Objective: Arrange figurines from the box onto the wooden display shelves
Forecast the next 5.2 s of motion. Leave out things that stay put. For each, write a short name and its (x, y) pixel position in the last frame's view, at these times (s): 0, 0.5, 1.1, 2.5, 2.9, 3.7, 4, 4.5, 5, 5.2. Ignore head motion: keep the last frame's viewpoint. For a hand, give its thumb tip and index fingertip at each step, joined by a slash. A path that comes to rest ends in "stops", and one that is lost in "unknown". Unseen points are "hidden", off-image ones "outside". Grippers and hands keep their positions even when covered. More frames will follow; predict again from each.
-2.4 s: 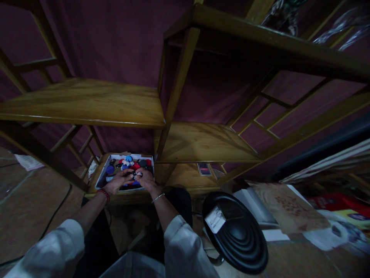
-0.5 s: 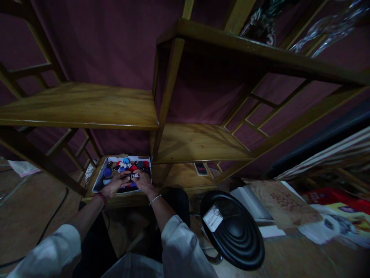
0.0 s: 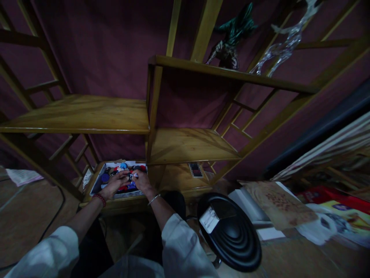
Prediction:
small white cat figurine on a dark round base: (134, 176) (137, 180) (140, 181) (172, 184) (182, 183) (197, 173) (197, 173) (199, 167) (198, 156) (198, 154)
left hand: (131, 177)/(130, 172) (134, 182)/(133, 176) (136, 184)/(136, 177) (167, 188)/(168, 180) (178, 186)/(178, 179) (196, 176)/(195, 169) (196, 176)/(195, 171) (197, 171)/(196, 165) (200, 160)/(197, 156) (202, 158)/(200, 154)
right hand: (133, 178)/(131, 174) (137, 181)/(134, 179) (140, 183)/(138, 177) (172, 188)/(171, 179) (183, 185)/(181, 178) (199, 175)/(196, 169) (199, 175)/(196, 170) (200, 170)/(198, 162) (200, 158)/(198, 154) (200, 156)/(198, 152)

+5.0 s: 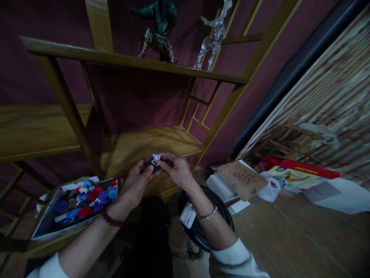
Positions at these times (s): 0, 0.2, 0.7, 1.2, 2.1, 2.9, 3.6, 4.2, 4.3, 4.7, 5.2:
small white cat figurine on a dark round base: (156, 160) (155, 158) (154, 157) (150, 157) (147, 145) (142, 136) (138, 132) (133, 131) stops
left hand: (156, 165)/(154, 159) (157, 162)/(157, 157) (158, 162)/(158, 156) (155, 162)/(155, 159) (149, 150)/(147, 145) (142, 148)/(141, 140) (139, 145)/(134, 137) (138, 145)/(130, 138) stops
right hand: (158, 162)/(156, 157) (157, 159)/(156, 154) (156, 158)/(152, 152) (152, 158)/(149, 152) (148, 155)/(145, 143) (143, 144)/(141, 135) (139, 138)/(136, 131) (134, 138)/(132, 132) stops

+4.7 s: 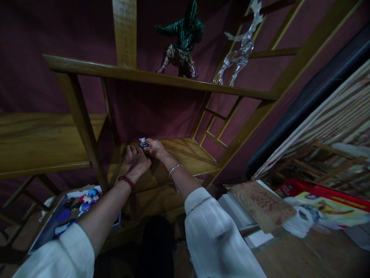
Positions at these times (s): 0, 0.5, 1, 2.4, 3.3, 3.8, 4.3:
left hand: (147, 158)/(139, 149) (148, 158)/(139, 148) (147, 157)/(140, 149) (147, 158)/(139, 149) (139, 172)/(144, 165) (123, 197)/(128, 198) (102, 222)/(107, 223)
right hand: (144, 149)/(141, 143) (144, 150)/(142, 143) (145, 150)/(143, 144) (146, 150)/(145, 140) (145, 167)/(141, 164) (131, 198)/(125, 197) (110, 225)/(102, 220)

